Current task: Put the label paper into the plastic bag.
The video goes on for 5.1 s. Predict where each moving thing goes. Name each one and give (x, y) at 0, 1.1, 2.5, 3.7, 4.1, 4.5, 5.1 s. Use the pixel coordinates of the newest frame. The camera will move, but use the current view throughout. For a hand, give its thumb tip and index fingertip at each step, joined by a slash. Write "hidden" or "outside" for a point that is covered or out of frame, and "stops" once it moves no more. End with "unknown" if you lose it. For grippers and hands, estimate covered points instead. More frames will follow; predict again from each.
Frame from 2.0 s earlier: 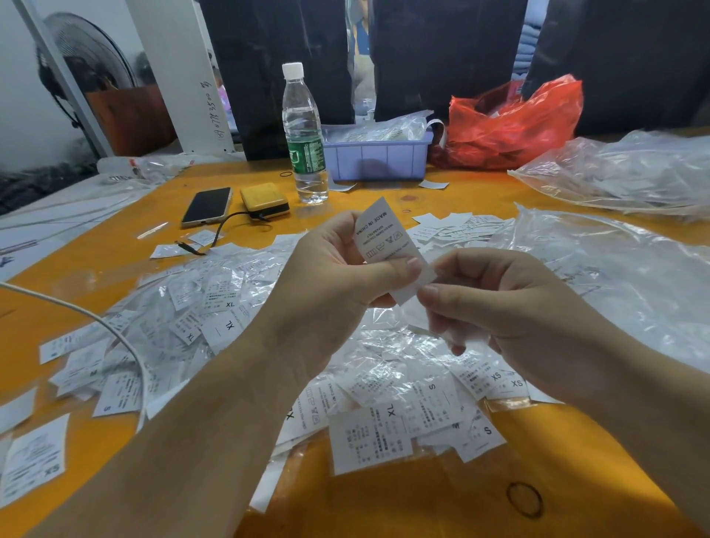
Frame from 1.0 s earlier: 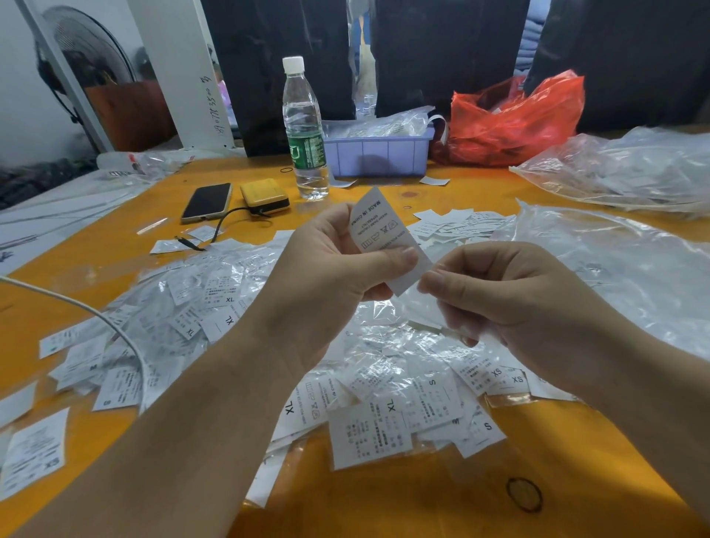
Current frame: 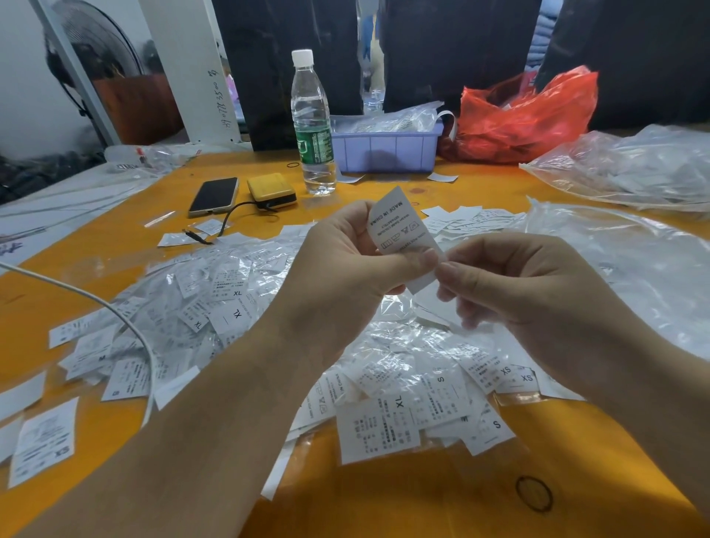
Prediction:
white paper size label: (404, 238) (426, 246) hidden hidden hidden hidden hidden
small clear plastic bag: (446, 288) (441, 269) hidden hidden hidden hidden hidden
white paper size label: hidden hidden hidden (454, 302) (470, 307) (474, 315) (429, 283)
left hand: (438, 259)/(420, 232) (394, 207)/(395, 221) (391, 294)/(395, 277) (456, 277)/(457, 298) (469, 282)/(474, 301) (475, 291)/(483, 308) (428, 259)/(456, 245)
right hand: (446, 276)/(431, 283) (446, 269)/(434, 279) (440, 321)/(446, 307) unknown

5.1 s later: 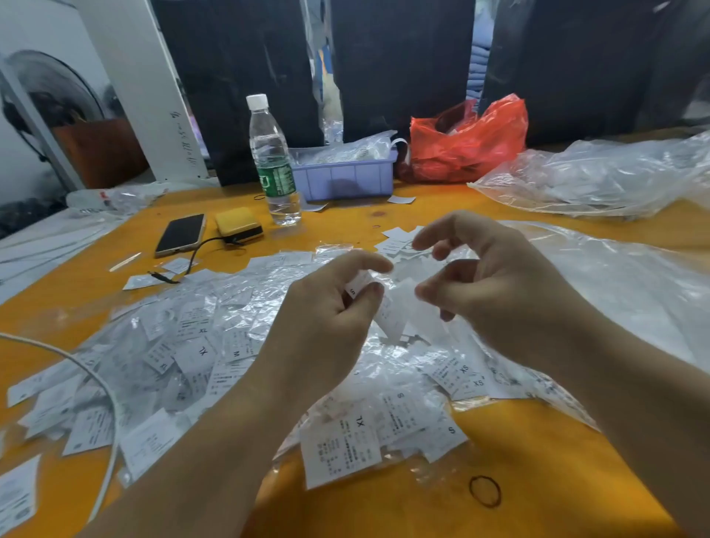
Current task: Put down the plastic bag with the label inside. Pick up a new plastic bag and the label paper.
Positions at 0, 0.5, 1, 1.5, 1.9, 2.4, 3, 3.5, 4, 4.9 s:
white paper size label: (379, 304) (380, 297) (350, 289) (347, 284) (344, 280) (356, 256) (376, 264) (386, 265) (330, 233) (336, 234)
small clear plastic bag: (419, 297) (397, 307) (382, 315) (377, 283) (393, 291) (404, 280) (413, 294) (405, 300) (386, 302) (396, 296)
left hand: (377, 282)/(399, 267) (383, 263)/(404, 306) (391, 275)/(381, 295) (352, 245)/(351, 271) (390, 276)/(377, 290) (338, 251)/(362, 243) (357, 277)/(380, 273) (386, 297)/(388, 295) (344, 251)/(351, 249) (355, 254)/(363, 251)
right hand: (416, 288)/(408, 250) (412, 291)/(405, 245) (381, 306)/(382, 309) (431, 297)/(407, 297) (381, 293)/(381, 280) (399, 285)/(412, 289) (393, 294)/(387, 294) (396, 293)/(391, 300) (385, 328)/(370, 299) (383, 316)/(401, 319)

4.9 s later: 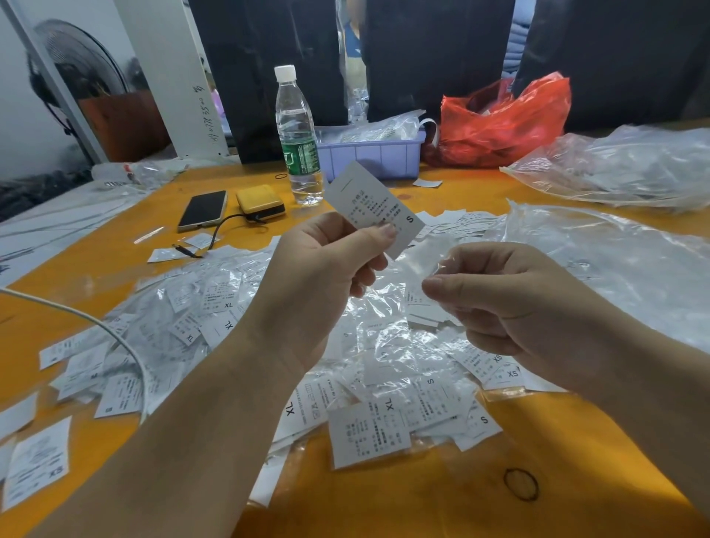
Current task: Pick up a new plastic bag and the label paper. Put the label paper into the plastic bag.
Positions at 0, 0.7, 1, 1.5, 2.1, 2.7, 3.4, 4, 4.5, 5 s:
white paper size label: (374, 210) (383, 213) (396, 218) (390, 215) (386, 223) (377, 235) (395, 230) (384, 215) (383, 221) (394, 238)
small clear plastic bag: (436, 277) (435, 279) (435, 281) (441, 274) (439, 274) (445, 278) (456, 275) (450, 285) (462, 296) (465, 314)
left hand: (393, 232)/(402, 228) (403, 239)/(406, 231) (413, 242)/(420, 234) (420, 241)/(420, 235) (421, 251)/(418, 239) (411, 257)/(410, 278) (434, 253)/(438, 252) (413, 250)/(420, 247) (398, 250)/(408, 255) (398, 276)/(417, 289)
right hand: (420, 298)/(439, 302) (422, 300)/(412, 297) (420, 298)/(414, 303) (417, 279)/(426, 290) (418, 276)/(419, 285) (421, 272)/(414, 282) (430, 271)/(449, 287) (440, 292)/(435, 295) (439, 303)/(448, 310) (446, 314)/(441, 327)

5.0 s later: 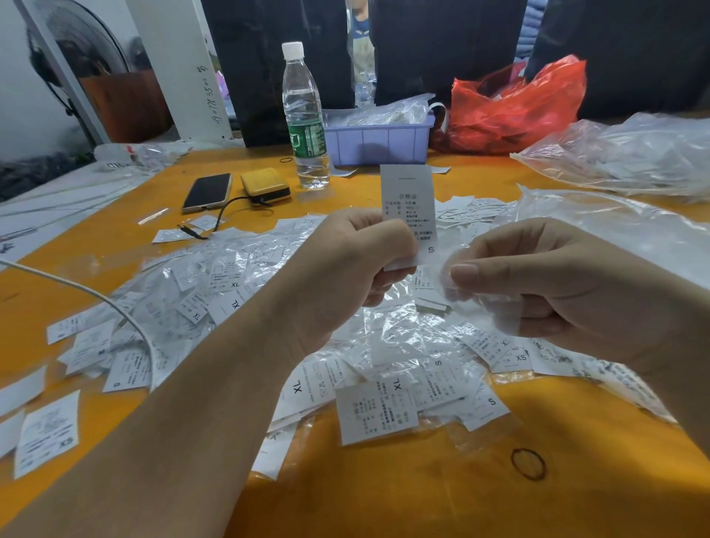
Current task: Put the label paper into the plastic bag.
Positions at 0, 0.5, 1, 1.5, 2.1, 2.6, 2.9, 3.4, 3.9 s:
white paper size label: (408, 215) (412, 218) (424, 203) (427, 214) (396, 188) (400, 192) (409, 199) (405, 198) (419, 200)
small clear plastic bag: (479, 293) (477, 296) (475, 285) (470, 287) (473, 270) (469, 283) (477, 283) (474, 278) (474, 277)
left hand: (411, 255)/(431, 267) (412, 260)/(435, 279) (428, 231)/(446, 229) (438, 240)/(444, 239) (414, 209)/(429, 205) (416, 216)/(428, 217) (424, 223)/(444, 225) (417, 223)/(435, 220) (433, 228)/(453, 223)
right hand: (461, 291)/(453, 307) (464, 294)/(451, 312) (459, 287)/(449, 295) (450, 284)/(449, 297) (455, 269)/(460, 290) (458, 284)/(449, 296) (463, 279)/(455, 292) (463, 286)/(451, 292) (461, 288)/(455, 293)

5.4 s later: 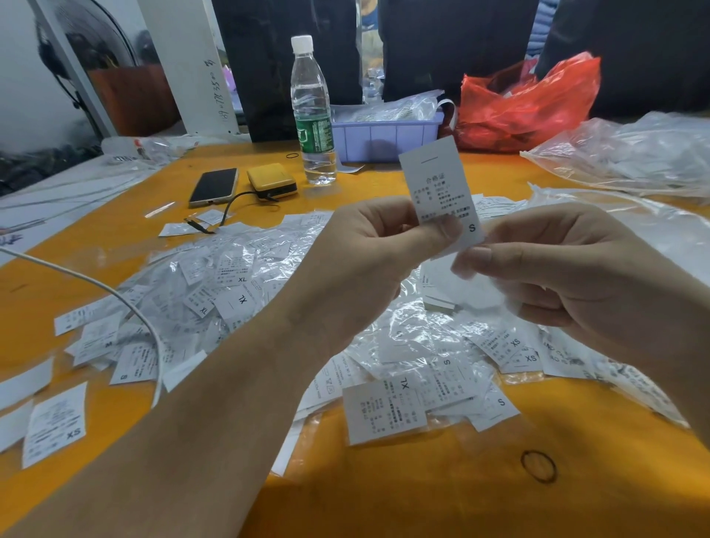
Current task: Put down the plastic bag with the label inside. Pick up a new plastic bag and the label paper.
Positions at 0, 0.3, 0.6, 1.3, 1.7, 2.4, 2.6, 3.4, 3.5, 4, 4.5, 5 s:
white paper size label: (440, 196) (439, 199) (440, 204) (472, 251) (475, 245) (454, 239) (455, 251) (456, 276) (454, 276) hidden hidden hidden
small clear plastic bag: (486, 280) (494, 263) (497, 259) (488, 266) (486, 258) (471, 256) (467, 264) (460, 284) (459, 284) hidden hidden hidden
white paper size label: hidden hidden hidden hidden hidden hidden hidden hidden hidden (444, 279) (446, 279) (443, 257)
left hand: (453, 223)/(470, 221) (430, 223)/(442, 257) (415, 189)/(430, 229) (437, 213)/(436, 235) (433, 214)/(440, 242) (424, 206)/(443, 231) (431, 222)/(448, 243) (443, 240)/(438, 235) (442, 241)/(440, 234) (401, 292)/(413, 258) (405, 292)/(437, 277) (439, 254)/(437, 259)
right hand: (468, 279)/(455, 282) (485, 245)/(465, 269) (482, 245)/(466, 265) (476, 237)/(460, 262) (475, 242)/(455, 259) (477, 252)/(452, 247) (466, 265)/(447, 261) (458, 267)/(447, 277) (461, 262)/(446, 276) (469, 271)/(462, 270) (452, 286)/(456, 301) (467, 229)/(470, 249)

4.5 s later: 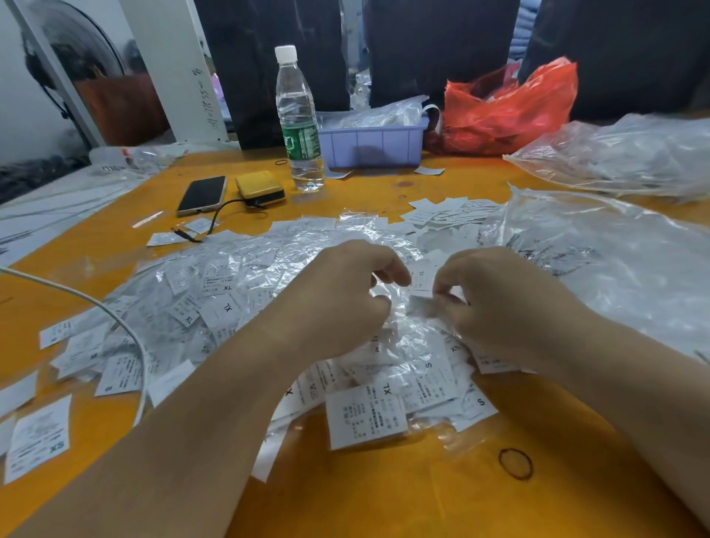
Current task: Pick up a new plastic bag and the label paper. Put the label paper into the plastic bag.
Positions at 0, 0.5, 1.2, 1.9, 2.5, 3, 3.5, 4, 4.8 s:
white paper size label: (427, 283) (421, 261) (382, 237) (381, 258) (392, 232) (392, 233) (396, 234) (401, 241) (407, 255)
small clear plastic bag: hidden hidden (432, 247) (432, 249) (452, 247) (461, 245) (467, 245) (465, 242) (448, 250)
left hand: (387, 296)/(417, 281) (418, 259)/(417, 263) (387, 237)/(387, 214) (434, 250)/(435, 271) (395, 243)/(409, 207) (392, 244)/(414, 211) (393, 247)/(416, 212) (398, 252)/(424, 214) (406, 267)/(431, 234)
right hand: (433, 289)/(438, 303) (443, 234)/(447, 253) (427, 238)/(428, 241) (435, 283)/(424, 222) (454, 252)/(454, 205) (457, 237)/(460, 203) (462, 230)/(461, 202) (459, 227)/(459, 205) (455, 263)/(443, 208)

